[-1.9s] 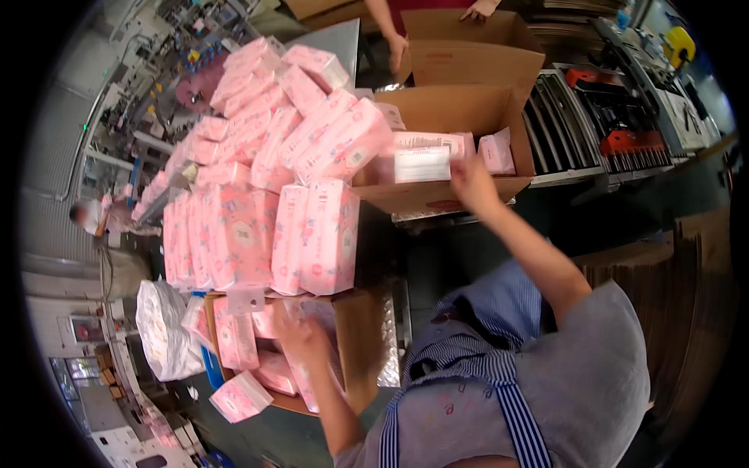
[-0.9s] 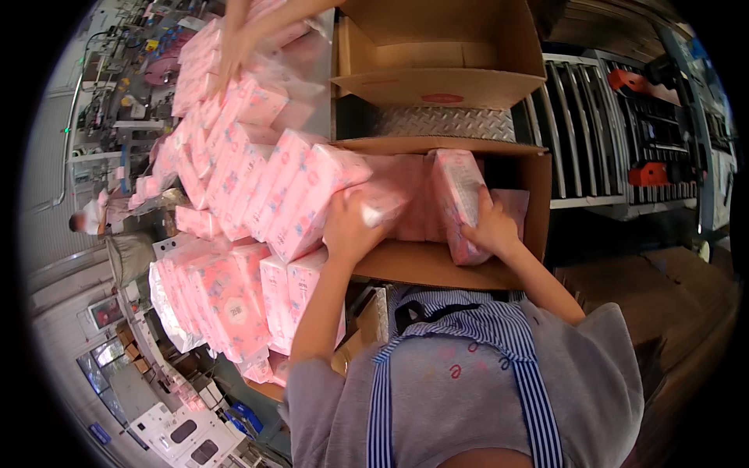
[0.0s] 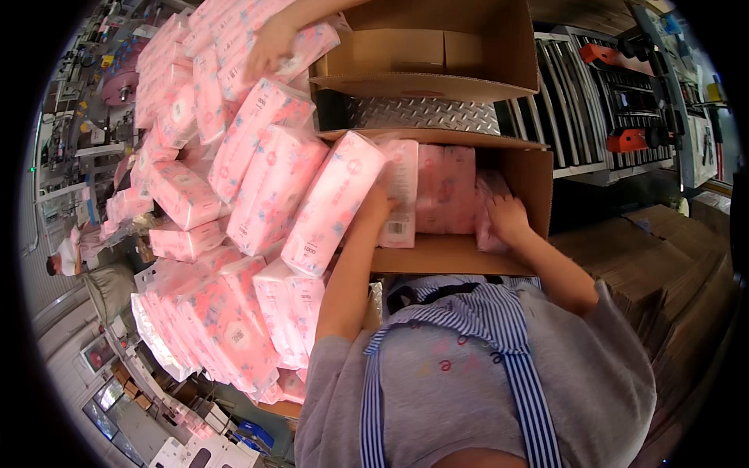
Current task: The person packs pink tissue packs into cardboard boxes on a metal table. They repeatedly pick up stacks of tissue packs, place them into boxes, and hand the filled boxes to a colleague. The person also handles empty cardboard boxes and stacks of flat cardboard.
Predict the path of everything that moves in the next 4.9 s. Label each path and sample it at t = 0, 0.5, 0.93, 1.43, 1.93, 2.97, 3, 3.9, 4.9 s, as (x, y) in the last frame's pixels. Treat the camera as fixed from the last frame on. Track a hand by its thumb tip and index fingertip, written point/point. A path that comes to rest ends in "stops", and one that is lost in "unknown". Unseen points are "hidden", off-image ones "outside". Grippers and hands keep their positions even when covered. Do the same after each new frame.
pink tissue pack: (493, 211) (485, 185) (485, 185) (485, 185) hidden hidden hidden hidden hidden
bunch of three pink tissue packs: (287, 181) (293, 185) (284, 181) (283, 194) (478, 193) (457, 171) stops
left hand: (400, 203)/(392, 163) (331, 210)/(302, 191) (261, 169)/(238, 155) (219, 166)/(216, 164) (439, 222)/(427, 215) (324, 323)/(293, 324) (320, 330)/(294, 329) (350, 345)/(343, 343) (305, 400)/(296, 405)
right hand: (495, 229)/(492, 198) (421, 198)/(427, 183) (321, 226)/(345, 182) (322, 204)/(330, 174) (518, 219)/(539, 196) (243, 234)/(216, 197) (245, 227)/(216, 189) (255, 304)/(238, 320) (352, 273)/(353, 269)

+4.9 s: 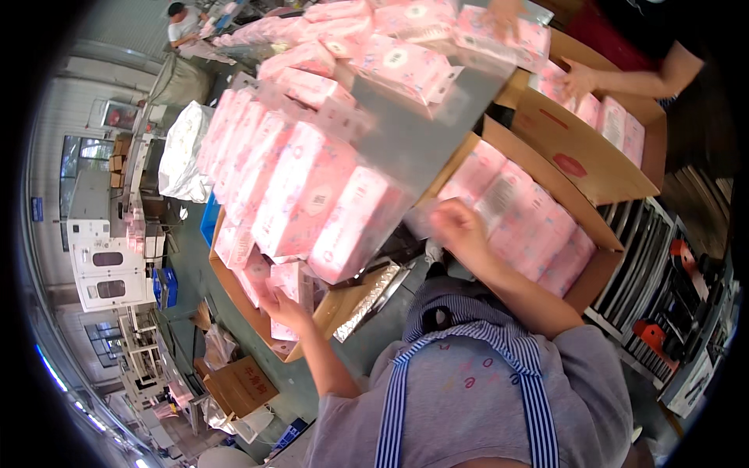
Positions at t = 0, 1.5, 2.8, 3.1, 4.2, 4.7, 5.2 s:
cardboard box with red logo: (521, 222) (525, 231) (540, 219) (590, 241) (646, 271) (682, 283) (696, 329)
pink tissue pack: (404, 68) (431, 106) (475, 42) stops
left hand: (274, 286)/(261, 283) (443, 97)/(435, 99) (460, 203)/(457, 181) (494, 213)/(464, 188) (570, 246)/(560, 236) (649, 240)/(644, 212) (625, 283)/(631, 279)
right hand: (434, 216)/(434, 216) (579, 293)/(578, 282) (605, 275)/(605, 264) (647, 282)/(651, 275) (663, 270)/(669, 269) (681, 293)/(687, 286) (662, 403)/(671, 402)

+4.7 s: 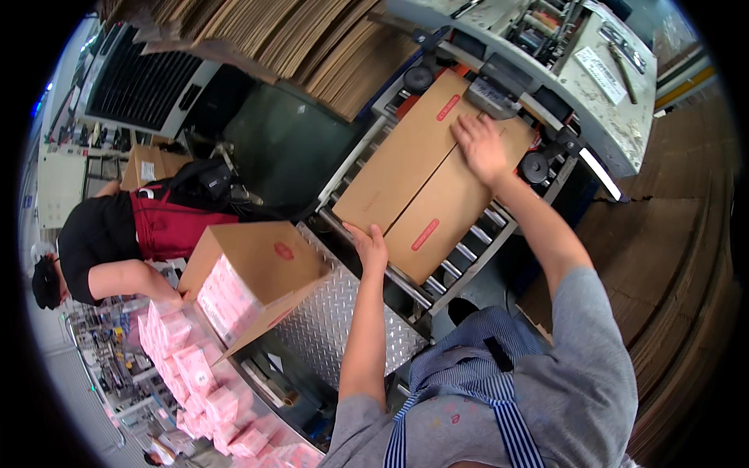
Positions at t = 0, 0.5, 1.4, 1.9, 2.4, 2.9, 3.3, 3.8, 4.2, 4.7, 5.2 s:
cardboard box with red logo: (435, 173) (508, 179) (508, 179) hidden hidden hidden hidden hidden hidden hidden hidden
cardboard box with red logo: hidden hidden hidden (342, 409) (315, 392) (344, 354) (327, 349) (341, 368) (369, 342) (361, 390) (351, 373)
left hand: (375, 225)/(343, 224) (432, 249)/(432, 233) (433, 361)/(432, 336) (305, 442)/(294, 442) (260, 395)/(254, 390) (324, 359)/(323, 356) (322, 397)/(309, 381) (319, 402)/(295, 396) (306, 396)/(304, 380) (299, 424)/(294, 411) (295, 390)/(292, 387)
right hand: (465, 142)/(457, 125) (603, 296)/(615, 283) unknown

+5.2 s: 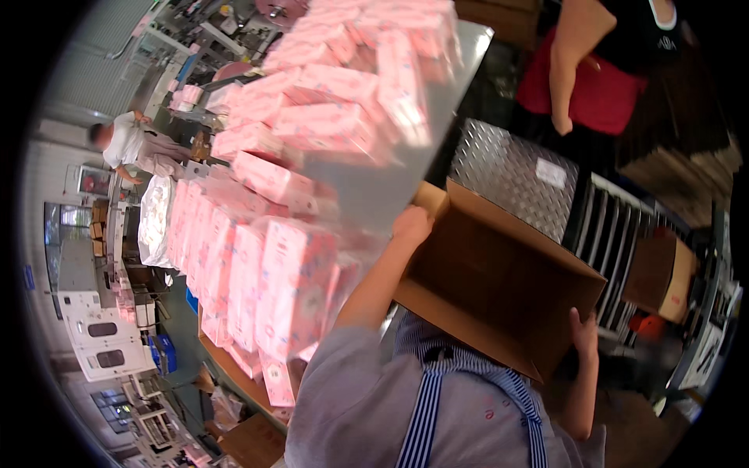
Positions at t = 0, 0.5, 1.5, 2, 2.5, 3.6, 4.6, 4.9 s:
cardboard box with red logo: (497, 278) (481, 262) stops
pink tissue pack: (400, 77) (400, 77) (400, 77) (388, 76) (407, 101) hidden hidden hidden
pair of pink tissue packs: (331, 113) (331, 120) (450, 250) (438, 246) stops
bunch of three pink tissue packs: hidden hidden hidden hidden (352, 103) (370, 113) (508, 267) (504, 269)
left hand: (428, 223)/(423, 215) (345, 140)/(328, 152) (424, 273)/(430, 248) (349, 64)/(339, 64) (295, 73)/(280, 76) (331, 159)/(336, 149) (488, 267)/(487, 249) (501, 293)/(507, 275)
right hand: (574, 311)/(590, 303) (342, 96)/(361, 80) (465, 268)/(479, 244) (396, 111)/(390, 73) (401, 142)/(411, 97) (414, 152)/(421, 127) (511, 266)/(523, 241) (518, 249)/(522, 231)

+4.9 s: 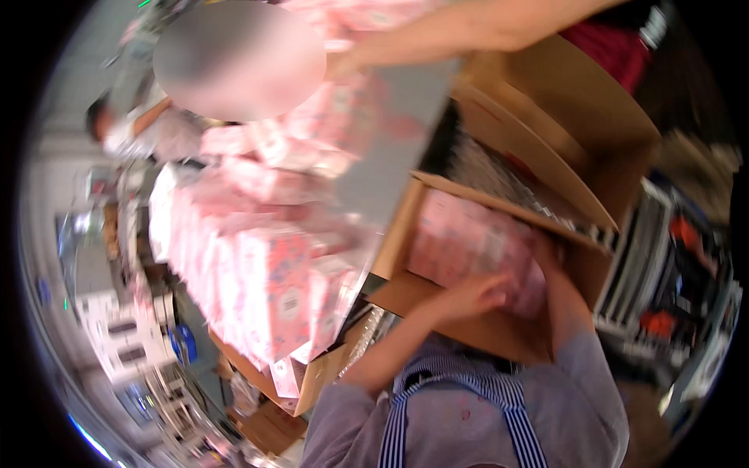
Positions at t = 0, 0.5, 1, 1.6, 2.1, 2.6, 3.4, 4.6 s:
pink tissue pack: hidden (267, 140) (267, 140) (267, 140) (267, 140) (267, 140) (449, 229) hidden
left hand: (501, 298)/(509, 278) (319, 357)/(309, 353) (347, 340)/(335, 328) (341, 334)/(337, 329) (254, 384)/(248, 384) (475, 276)/(452, 241) (420, 259)/(413, 222) (419, 273)/(415, 255)
right hand: (526, 239)/(531, 219) (521, 255)/(525, 245) (503, 263)/(506, 254) (517, 265)/(515, 261) (502, 255)/(500, 247) (508, 260)/(505, 247) (464, 290)/(492, 212) (303, 105)/(284, 69)

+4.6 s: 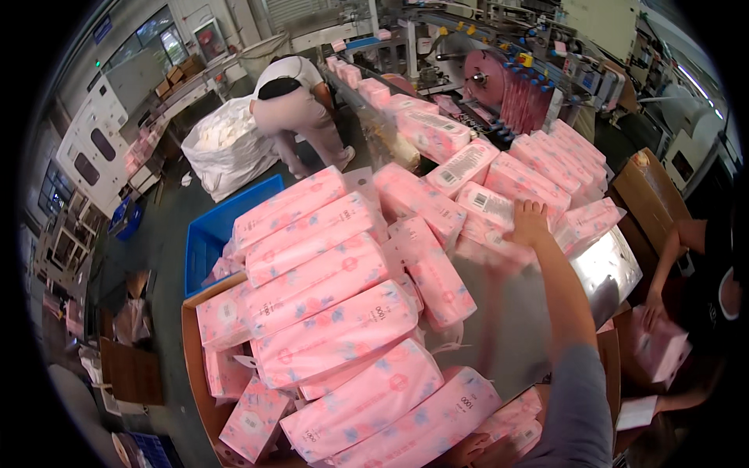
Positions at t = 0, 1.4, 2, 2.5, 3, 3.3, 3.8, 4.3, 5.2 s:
cardboard box with red logo: (527, 427) (527, 427) (527, 427) (527, 427) (527, 427) (527, 427) (527, 427) (527, 427) (522, 463)
pair of pink tissue packs: hidden (498, 210) (509, 272) (500, 301) (546, 456) (485, 448) (493, 446) stops
pink tissue pack: hidden hidden hidden (460, 228) (460, 228) (460, 228) (488, 343) outside outside
left hand: (478, 440)/(480, 424) (566, 332)/(563, 325) (527, 277)/(518, 257) (520, 289)/(513, 279) (571, 460)/(561, 442) (539, 435)/(533, 430) (538, 355)/(536, 339) (583, 374)/(591, 351) (517, 427)/(526, 412)
right hand: (506, 243)/(520, 198) (511, 435)/(513, 434) (539, 375)/(559, 357) (540, 316)/(539, 309) outside outside (526, 414)/(558, 391) outside outside

